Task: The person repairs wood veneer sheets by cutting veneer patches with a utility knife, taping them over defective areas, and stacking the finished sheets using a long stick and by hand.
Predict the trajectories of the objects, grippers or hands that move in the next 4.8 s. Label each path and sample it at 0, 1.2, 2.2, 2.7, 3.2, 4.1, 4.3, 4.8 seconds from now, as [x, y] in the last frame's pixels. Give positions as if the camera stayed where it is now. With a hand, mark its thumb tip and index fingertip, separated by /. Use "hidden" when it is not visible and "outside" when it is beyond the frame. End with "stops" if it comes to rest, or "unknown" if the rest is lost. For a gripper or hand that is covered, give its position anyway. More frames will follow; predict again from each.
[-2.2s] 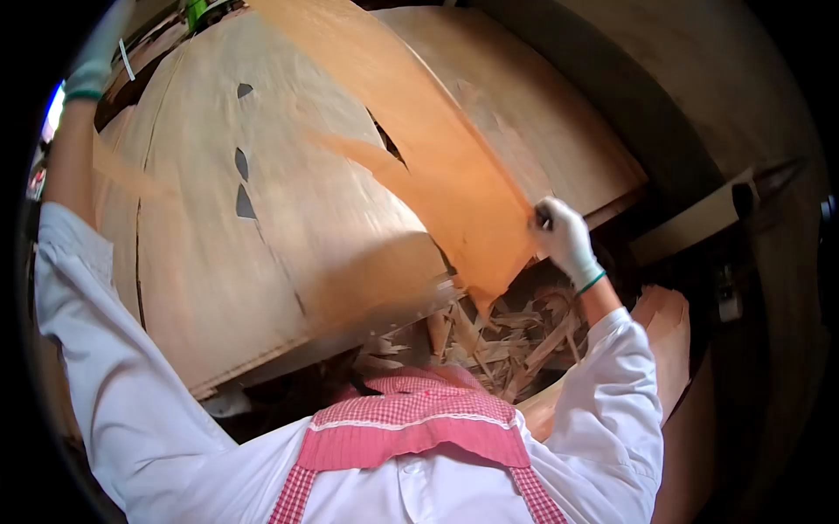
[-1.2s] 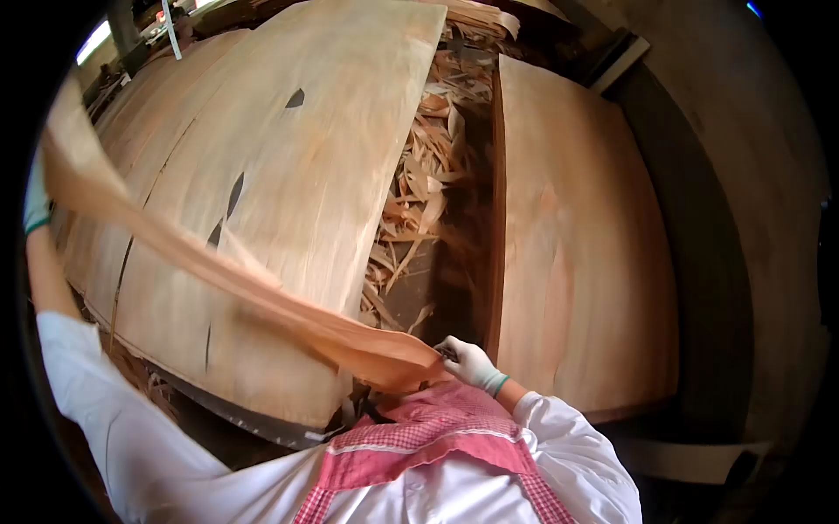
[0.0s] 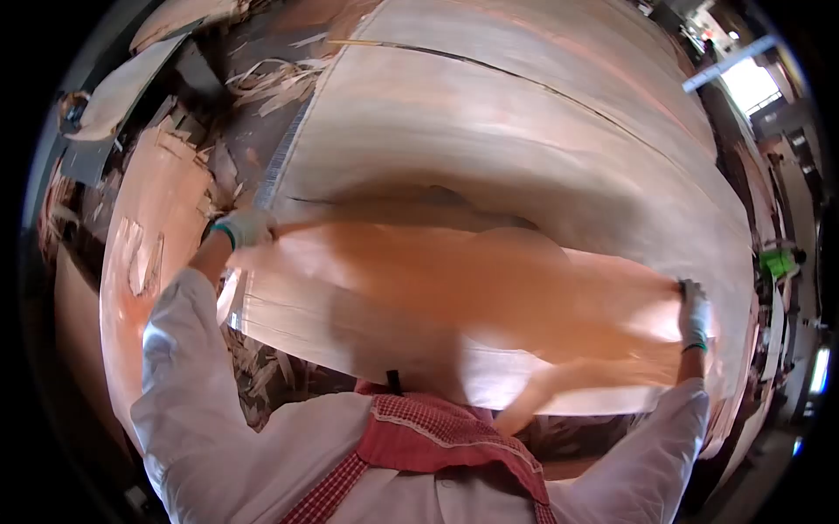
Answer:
long orange veneer sheet: [485, 288] [456, 219] [451, 243] [451, 243] [451, 243] [439, 249] [462, 258] [466, 240]
utility knife: [683, 288] [504, 225] [394, 226] [599, 233] [474, 211] [530, 207] [592, 278] [592, 222]
left hand: [271, 242]/[272, 237] [415, 208]/[406, 194] [313, 190]/[309, 176] [381, 190]/[375, 172] [289, 187]/[278, 179] [290, 198]/[273, 180] [287, 198]/[273, 178] [297, 205]/[295, 194]
right hand: [688, 291]/[687, 286] [500, 232]/[508, 233] [397, 233]/[407, 231] [588, 233]/[584, 229] [472, 214]/[477, 208] [533, 218]/[540, 213] [590, 268]/[596, 254] [584, 235]/[592, 222]

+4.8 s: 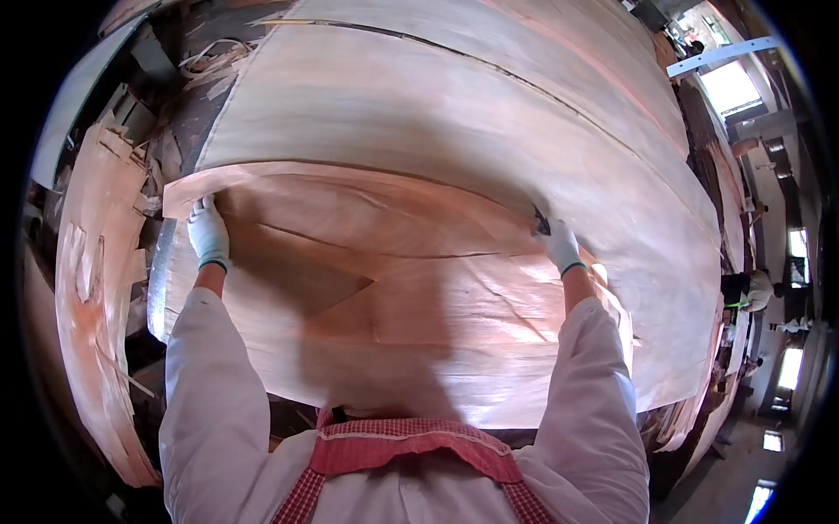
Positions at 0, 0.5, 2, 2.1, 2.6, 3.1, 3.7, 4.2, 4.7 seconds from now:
long orange veneer sheet: [400, 236] [391, 226] [500, 328] [510, 344] [495, 447] [545, 396] stops
utility knife: [541, 221] [574, 235] [616, 426] [606, 421] [569, 488] [600, 451] [633, 401] [645, 331] [587, 291]
pointed orange veneer piece: hidden hidden [556, 500] [568, 517] [312, 261] [736, 337] [699, 276] [616, 303] [582, 292]
left hand: [209, 208]/[209, 196] [211, 209]/[211, 196] [493, 504]/[497, 497] outside/[516, 512] [222, 156]/[247, 128] unknown
right hand: [531, 237]/[542, 221] [572, 241]/[578, 234] [614, 428]/[620, 426] [605, 424]/[610, 422] [566, 488]/[568, 484] [591, 489]/[590, 489] [633, 410]/[630, 409] [644, 338]/[637, 337] [597, 296]/[599, 293]

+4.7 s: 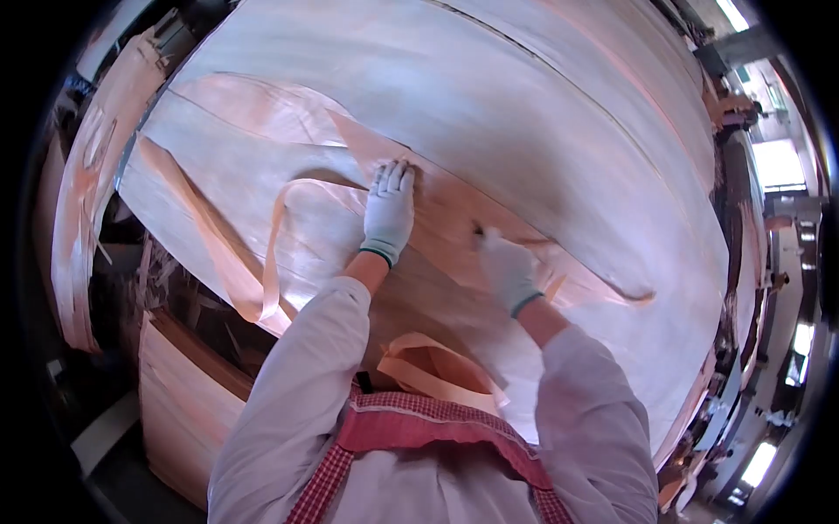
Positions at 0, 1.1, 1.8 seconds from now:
utility knife: [478, 233] [430, 192] [567, 248]
pointed orange veneer piece: [459, 223] [459, 223] [489, 245]
left hand: [409, 193]/[410, 167] [432, 199]/[419, 164] [432, 208]/[431, 198]
right hand: [492, 244]/[498, 243] [458, 196]/[457, 195] [566, 255]/[572, 247]

